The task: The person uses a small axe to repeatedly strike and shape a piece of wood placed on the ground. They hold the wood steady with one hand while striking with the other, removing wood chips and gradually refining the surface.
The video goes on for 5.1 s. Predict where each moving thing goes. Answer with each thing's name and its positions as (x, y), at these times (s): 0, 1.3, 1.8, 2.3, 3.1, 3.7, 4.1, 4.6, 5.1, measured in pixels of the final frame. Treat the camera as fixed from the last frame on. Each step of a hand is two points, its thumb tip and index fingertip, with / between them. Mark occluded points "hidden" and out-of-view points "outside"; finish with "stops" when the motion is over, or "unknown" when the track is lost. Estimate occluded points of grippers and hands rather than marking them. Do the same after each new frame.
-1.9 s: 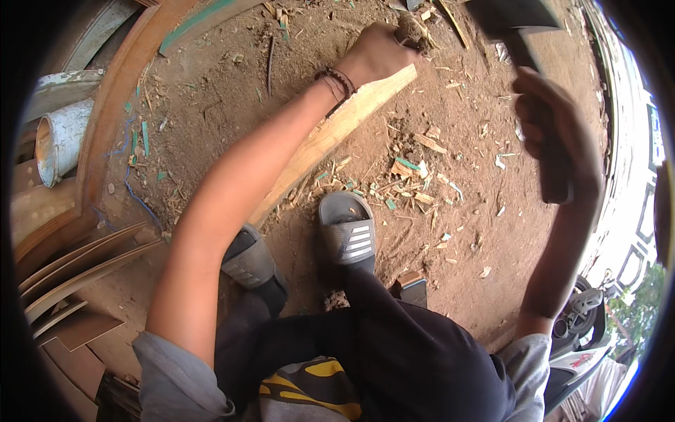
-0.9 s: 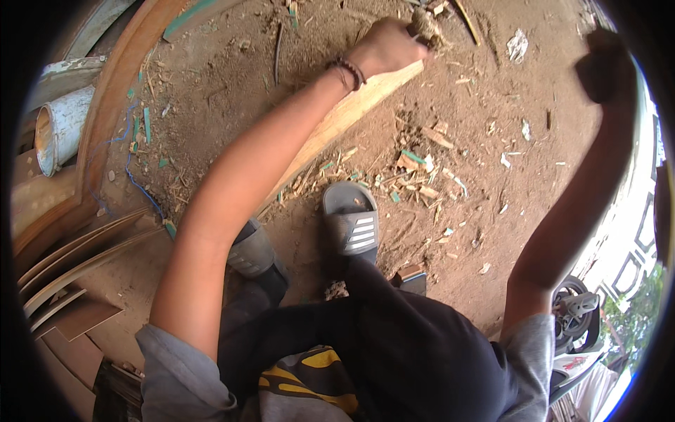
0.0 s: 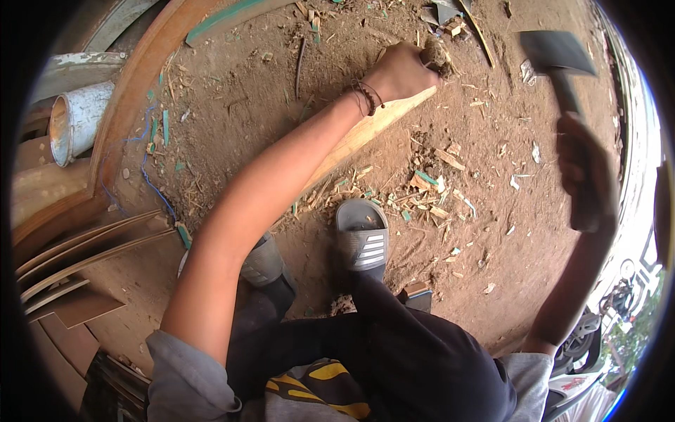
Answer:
small axe with wooden handle: (570, 111) (472, 178) (469, 178) stops
chisel with frayed handle: (432, 60) (279, 102) (309, 82) (337, 84) (271, 115) (258, 146) (267, 175) stops
left hand: (429, 80)/(416, 83) (290, 65)/(269, 103) (337, 49)/(333, 59) (377, 34)/(349, 47) (274, 80)/(278, 79) (210, 126)/(234, 143) (224, 174)/(243, 178) (235, 180)/(253, 190) (216, 175)/(244, 180)
right hand: (573, 119)/(565, 127) (467, 175)/(460, 188) (466, 177)/(454, 186) (467, 179)/(457, 189) (466, 179)/(454, 187) (468, 178)/(455, 186) (464, 179)/(451, 187) stops

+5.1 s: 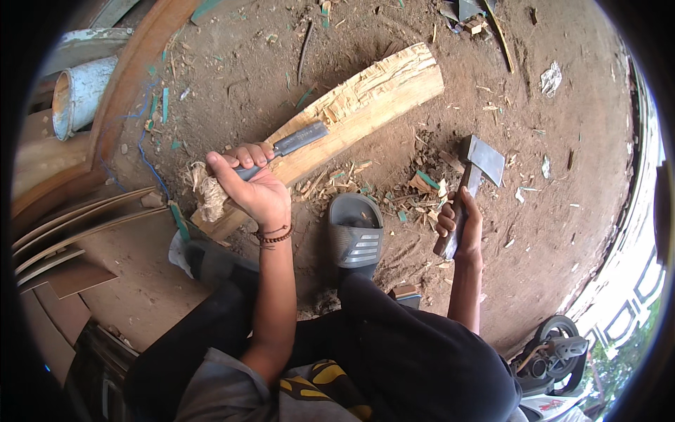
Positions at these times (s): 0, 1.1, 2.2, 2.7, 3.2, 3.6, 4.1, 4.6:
small axe with wooden handle: (468, 186) (464, 186) (438, 172) (436, 176) (84, 296) (175, 237) (217, 204) (228, 148)
chisel with frayed handle: (259, 161) (307, 93) (307, 95) (313, 109) (312, 97) (298, 92) (304, 87) (309, 89)
left hand: (204, 160)/(233, 166) (306, 61)/(304, 72) (301, 56)/(313, 93) (327, 80)/(327, 95) (311, 78)/(316, 70) (299, 67)/(309, 85) (299, 54)/(305, 90) (302, 62)/(306, 100)
right hand: (466, 189)/(451, 198) (458, 187)/(448, 189) (416, 190)/(420, 196) (418, 188)/(417, 196) (254, 321)/(265, 278) (282, 266)/(294, 248) (273, 238)/(286, 222) (283, 212)/(292, 199)

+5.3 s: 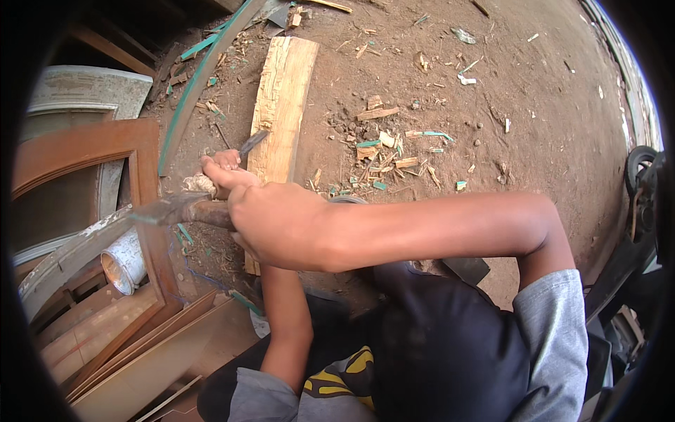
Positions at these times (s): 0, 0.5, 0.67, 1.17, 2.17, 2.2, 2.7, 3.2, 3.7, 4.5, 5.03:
small axe with wooden handle: (200, 212) (393, 131) (428, 138) (430, 140) (431, 144) (430, 143) (431, 141) (432, 139) (430, 140) outside outside
chisel with frayed handle: (228, 164) (208, 149) (202, 122) (215, 120) (247, 81) (247, 82) (251, 83) (265, 90) (270, 95) (263, 49) (274, 45)
left hand: (208, 169)/(227, 184) (181, 133)/(190, 148) (180, 93)/(186, 114) (210, 82)/(209, 102) (257, 47)/(249, 56) (258, 46)/(252, 57) (253, 33)/(250, 31) (271, 33)/(263, 33) (274, 35)/(269, 40) (274, 40)/(274, 47) (283, 40)/(277, 44)
right hand: (241, 233)/(248, 211) (386, 148)/(394, 163) (422, 139)/(425, 155) (424, 136)/(427, 156) (427, 144)/(425, 159) (426, 145)/(423, 160) (432, 143)/(419, 147) (433, 139)/(420, 145) (429, 138)/(419, 145) outside outside

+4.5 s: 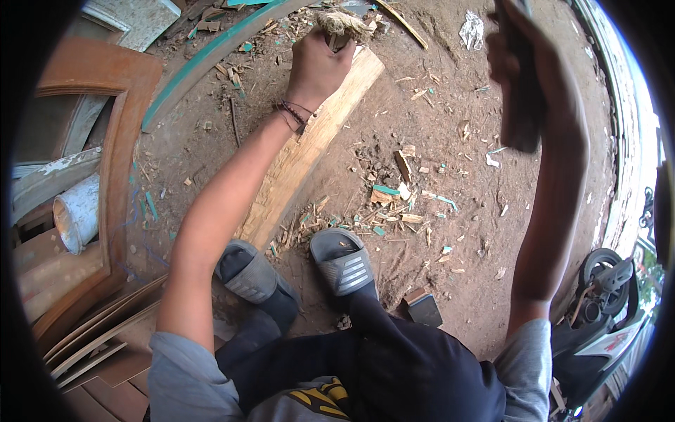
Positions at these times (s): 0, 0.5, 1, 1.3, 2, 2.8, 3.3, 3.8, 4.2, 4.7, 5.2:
small axe with wooden handle: (517, 58) (530, 20) (554, 35) (440, 51) (550, 69) (455, 66) (470, 53) (521, 63) (570, 79) (437, 105) (443, 189)
chisel with frayed handle: (333, 44) (345, 46) (352, 49) (350, 51) (348, 51) (347, 55) (345, 56) (343, 60) (343, 62) (335, 63) (241, 183)
left hand: (351, 42)/(345, 48) (360, 47)/(348, 47) (358, 47)/(348, 47) (360, 51)/(352, 58) (359, 55)/(348, 59) (356, 58)/(350, 61) (357, 58)/(345, 63) (351, 62)/(338, 69) (351, 67)/(343, 71) (347, 66)/(338, 68) (258, 171)/(245, 183)
right hand: (491, 12)/(477, 31) outside outside (431, 47)/(440, 66) outside/(491, 15) (429, 4)/(427, 16) outside/(458, 11) unknown

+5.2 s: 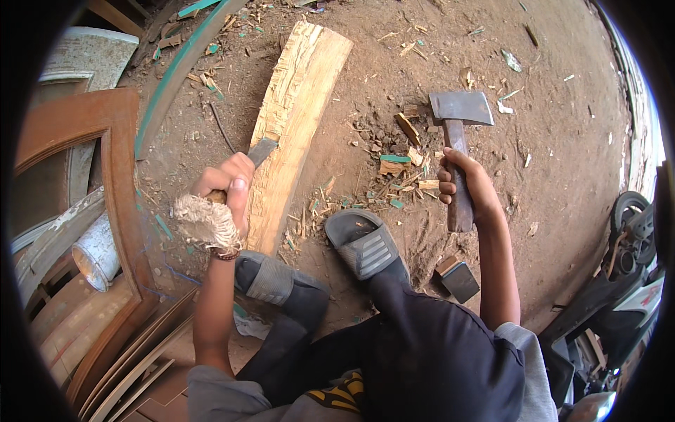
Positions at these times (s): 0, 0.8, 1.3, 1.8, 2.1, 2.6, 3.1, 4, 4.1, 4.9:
small axe with wooden handle: (457, 148) (459, 152) (456, 150) (457, 146) (468, 152) outside (93, 62) hidden hidden (110, 141)
chisel with frayed handle: (227, 190) (168, 81) (173, 140) (196, 121) (206, 112) (204, 114) (199, 106) (206, 103) (210, 101) (209, 98)
left hand: (241, 173)/(232, 189) (154, 38)/(153, 56) (148, 102)/(156, 113) (180, 81)/(188, 108) (199, 83)/(192, 79) (200, 88)/(190, 85) (197, 82)/(186, 80) (199, 83)/(195, 80) (205, 78)/(196, 76) (204, 78)/(192, 78)
right hand: (449, 148)/(445, 162) (453, 155)/(445, 168) (451, 155)/(441, 165) (453, 149)/(445, 160) (460, 144)/(464, 163) (234, 13)/(267, 30) (91, 101)/(124, 53) unknown

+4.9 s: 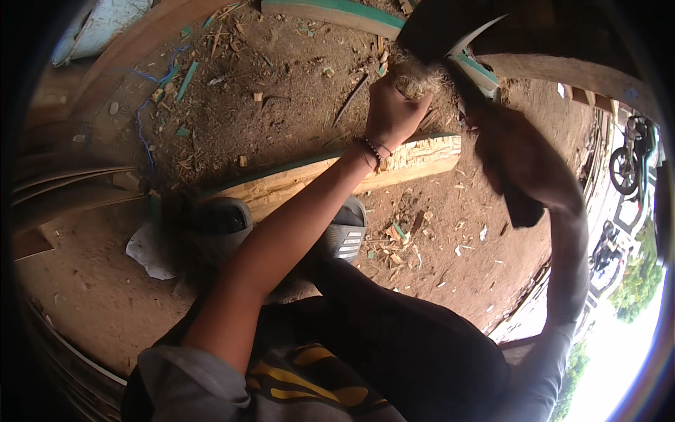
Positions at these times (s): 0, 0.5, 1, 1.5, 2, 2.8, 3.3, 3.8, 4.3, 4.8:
small axe with wooden handle: (472, 100) (497, 97) (455, 174) (447, 182) (447, 181) (450, 180) (476, 160) (587, 211) (564, 198) (518, 194)
chisel with frayed handle: (406, 97) (392, 101) (371, 125) (394, 129) (383, 100) (383, 109) (433, 129) (443, 138) (449, 146) (445, 148)
left hand: (427, 91)/(420, 75) (414, 79)/(410, 74) (395, 96)/(391, 103) (420, 95)/(410, 117) (401, 59)/(387, 78) (401, 72)/(394, 84) (468, 130)/(461, 126) (471, 145)/(452, 147) (468, 165)/(457, 160) (469, 164)/(453, 160)
right hand: (498, 77)/(491, 84) (494, 98)/(482, 110) (453, 175)/(441, 185) (448, 181)/(432, 192) (447, 181)/(433, 192) (452, 178)/(437, 192) (476, 161)/(464, 176) (576, 208)/(562, 205) (556, 210)/(548, 208) (523, 213)/(511, 216)

